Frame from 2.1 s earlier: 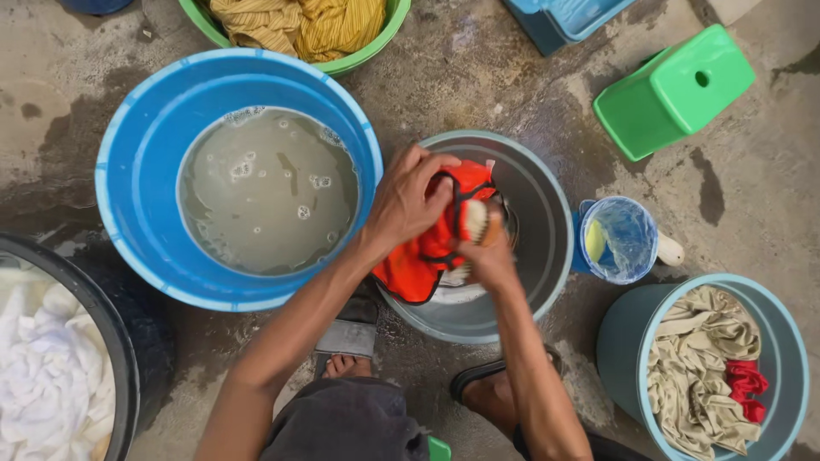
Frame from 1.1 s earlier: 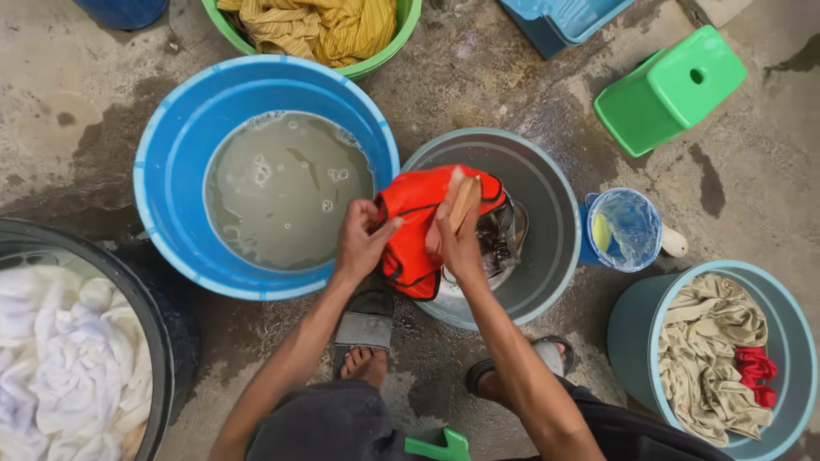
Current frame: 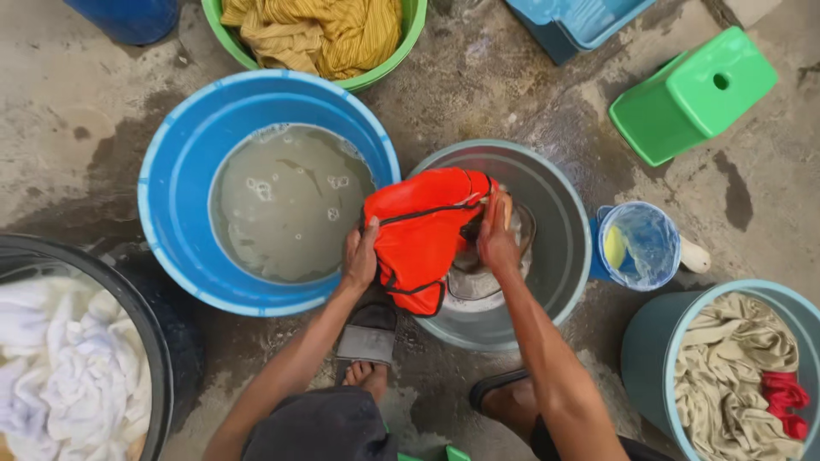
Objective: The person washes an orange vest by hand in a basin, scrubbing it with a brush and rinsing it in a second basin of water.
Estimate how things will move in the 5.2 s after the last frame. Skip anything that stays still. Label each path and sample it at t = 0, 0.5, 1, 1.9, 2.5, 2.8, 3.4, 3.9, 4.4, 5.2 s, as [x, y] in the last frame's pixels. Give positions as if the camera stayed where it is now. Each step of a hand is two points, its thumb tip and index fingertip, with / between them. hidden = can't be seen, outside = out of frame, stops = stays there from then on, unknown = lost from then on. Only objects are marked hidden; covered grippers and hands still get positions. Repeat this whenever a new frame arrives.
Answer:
orange vest with black trim and grey lining: [425, 233] [426, 236] [424, 235] [418, 234] [414, 234] [426, 233] [418, 233] [416, 232] [439, 229] [462, 278]
wooden scrub brush: [502, 211] [500, 206] [494, 200] [482, 188] [424, 202] [528, 234] [430, 212] [428, 209] [505, 230] [547, 232]
left hand: [371, 216]/[384, 214] [371, 214]/[384, 215] [371, 212]/[383, 219] [374, 212]/[387, 223] [363, 198]/[380, 200] [374, 206]/[390, 212] [373, 207]/[384, 220] [373, 211]/[385, 226] [419, 218]/[393, 179] [421, 336]/[439, 335]
right hand: [473, 230]/[491, 200] [493, 219]/[505, 194] [439, 302]/[449, 281] [450, 216]/[460, 196] [422, 226]/[432, 190] [515, 246]/[530, 220] [415, 238]/[430, 200] [422, 238]/[438, 200] [504, 242]/[509, 233] [526, 235]/[535, 235]

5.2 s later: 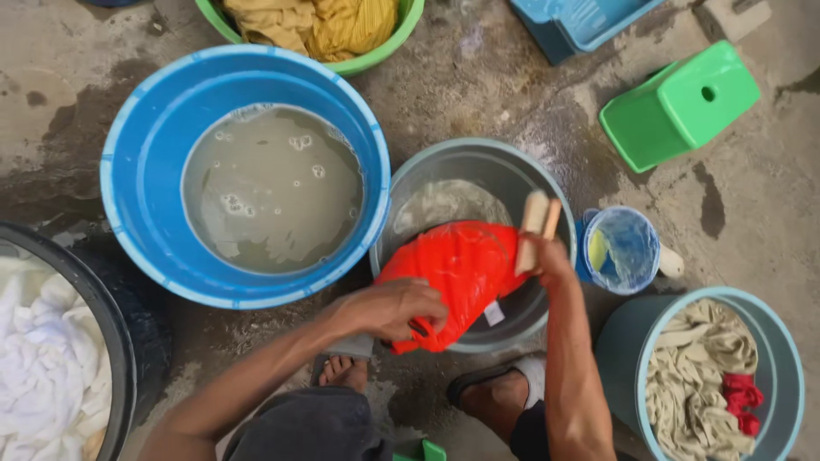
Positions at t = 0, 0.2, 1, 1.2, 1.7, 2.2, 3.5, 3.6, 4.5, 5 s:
orange vest with black trim and grey lining: [451, 275] [474, 262] [445, 246] [462, 237] [431, 222] [431, 227] [423, 229] [428, 231] [400, 218] [398, 217]
wooden scrub brush: [537, 232] [592, 215] [464, 222] [528, 178] [458, 246] [419, 204] [487, 252] [489, 255] [452, 182] [507, 232]
left hand: [410, 334]/[428, 334] [399, 305]/[421, 308] [429, 245]/[428, 219] [426, 237]/[434, 223] [385, 189]/[372, 168] [390, 193]/[389, 222] [439, 237]/[417, 216] [423, 202]/[423, 204] [355, 186]/[384, 175] [404, 225]/[389, 188]
right hand: [516, 234]/[523, 235] [571, 215]/[579, 216] [434, 241]/[447, 220] [493, 207]/[523, 197] [431, 258]/[458, 252] [419, 228]/[435, 192] [462, 271]/[487, 265] [471, 272]/[490, 265] [445, 202]/[468, 164] [491, 244]/[514, 216]

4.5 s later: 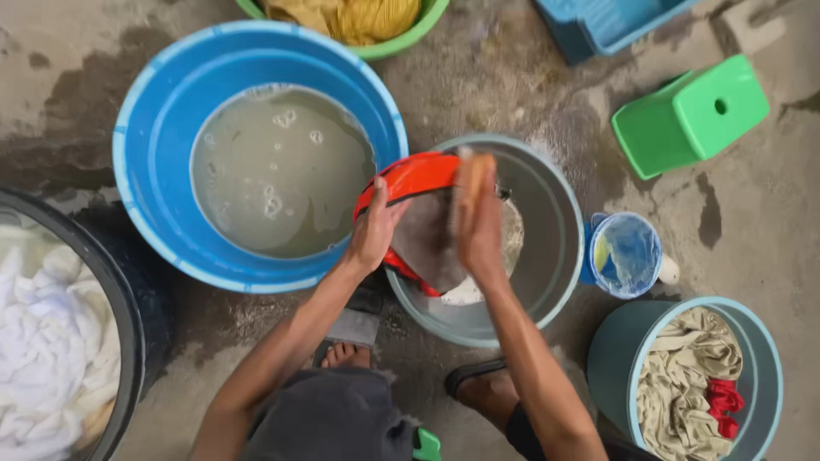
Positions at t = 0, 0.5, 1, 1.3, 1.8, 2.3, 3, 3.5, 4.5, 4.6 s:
wooden scrub brush: [473, 190] [514, 241] [498, 222] [452, 201] [445, 211] [450, 226] [471, 250] [472, 244] [479, 260] [470, 246]
left hand: [380, 187]/[406, 177] [424, 229]/[409, 190] [423, 246]/[428, 188] [418, 238]/[419, 186] [416, 217]/[426, 187] [413, 217]/[426, 188] [425, 207]/[437, 181] [425, 207]/[436, 180] [418, 203]/[430, 181] [416, 202]/[429, 180]
right hand: [465, 209]/[490, 173] [497, 252]/[522, 226] [495, 216]/[518, 205] [438, 216]/[461, 183] [432, 222]/[458, 192] [437, 235]/[464, 205] [460, 243]/[484, 222] [461, 243]/[484, 223] [457, 246]/[487, 221] [454, 238]/[482, 216]

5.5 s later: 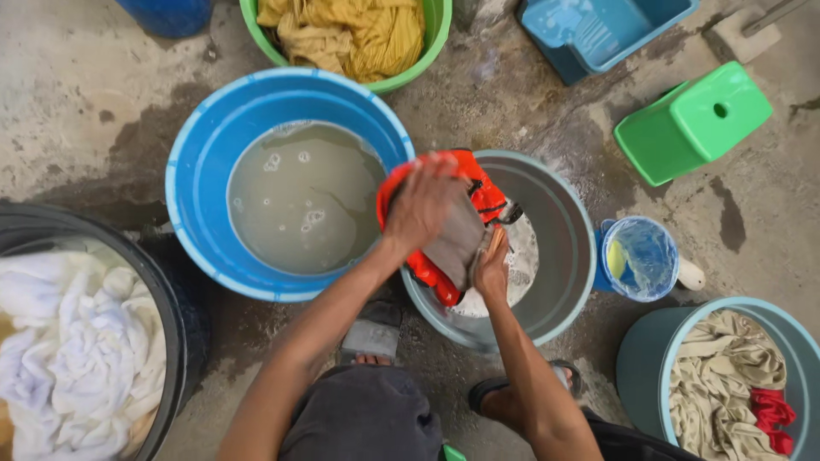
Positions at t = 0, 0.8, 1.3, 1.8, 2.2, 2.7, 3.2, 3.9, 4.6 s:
wooden scrub brush: [493, 243] [455, 204] [529, 267] [449, 212] [471, 226] [525, 260] [464, 222] [486, 235] [450, 218]
left hand: [456, 212]/[466, 192] [428, 207]/[429, 175] [429, 206]/[431, 177] [425, 200]/[434, 177] [423, 197]/[430, 175] stops
right hand: [483, 250]/[507, 235] [444, 211]/[465, 184] [511, 277]/[526, 257] [435, 235]/[459, 203] [452, 227]/[479, 204] [499, 268]/[504, 250] [442, 239]/[466, 209] [467, 241]/[491, 216] [433, 231]/[460, 201]

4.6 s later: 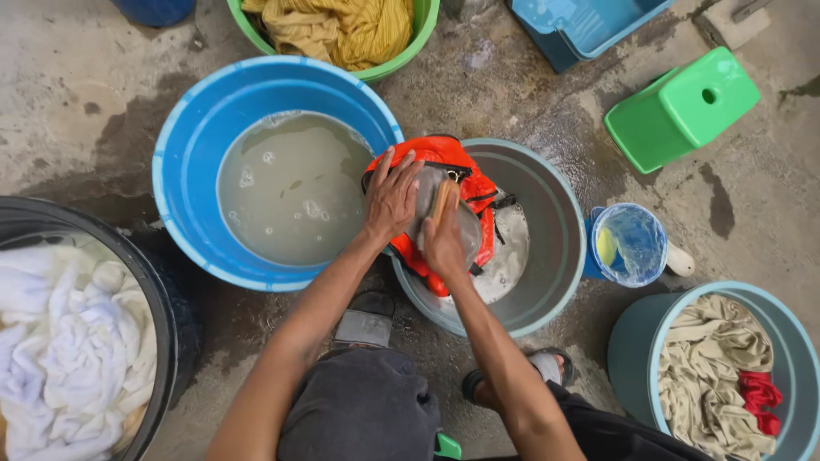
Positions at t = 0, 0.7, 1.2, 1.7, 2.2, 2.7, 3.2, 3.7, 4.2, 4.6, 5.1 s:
wooden scrub brush: [442, 206] [493, 266] [493, 264] [492, 265] [480, 224] [457, 224] [460, 225] [470, 220] [474, 218] [500, 239] [484, 230]
right hand: [425, 220]/[452, 189] [467, 274]/[505, 256] [460, 274]/[504, 254] [461, 273]/[504, 253] [459, 241]/[494, 219] [436, 240]/[464, 210] [438, 244]/[455, 210] [444, 231]/[467, 202] [449, 228]/[472, 199] [470, 246]/[491, 217] [458, 242]/[484, 212]

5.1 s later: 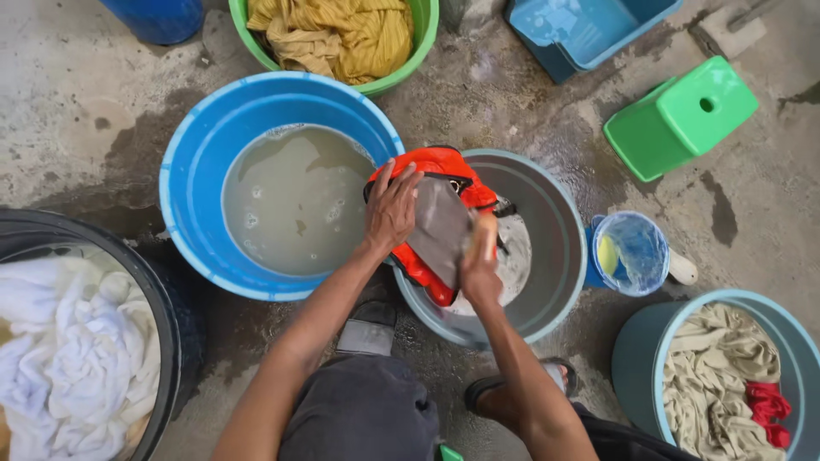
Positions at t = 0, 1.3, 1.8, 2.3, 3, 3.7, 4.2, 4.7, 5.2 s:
wooden scrub brush: [483, 237] [472, 216] [455, 203] [452, 200] [513, 235] [445, 200] [516, 261] [490, 236] [494, 272]
left hand: [415, 189]/[422, 170] [416, 188]/[423, 170] [415, 186]/[423, 168] [415, 187]/[422, 168] [416, 185]/[422, 167] [415, 184]/[422, 166] [418, 187]/[425, 168] [420, 187]/[428, 169] [452, 274]/[455, 231]
right hand: [457, 250]/[483, 220] [450, 231]/[475, 207] [435, 220]/[456, 192] [439, 224]/[455, 195] [494, 240]/[519, 227] [428, 221]/[449, 185] [499, 253]/[524, 240] [472, 245]/[492, 217] [479, 277]/[503, 262]

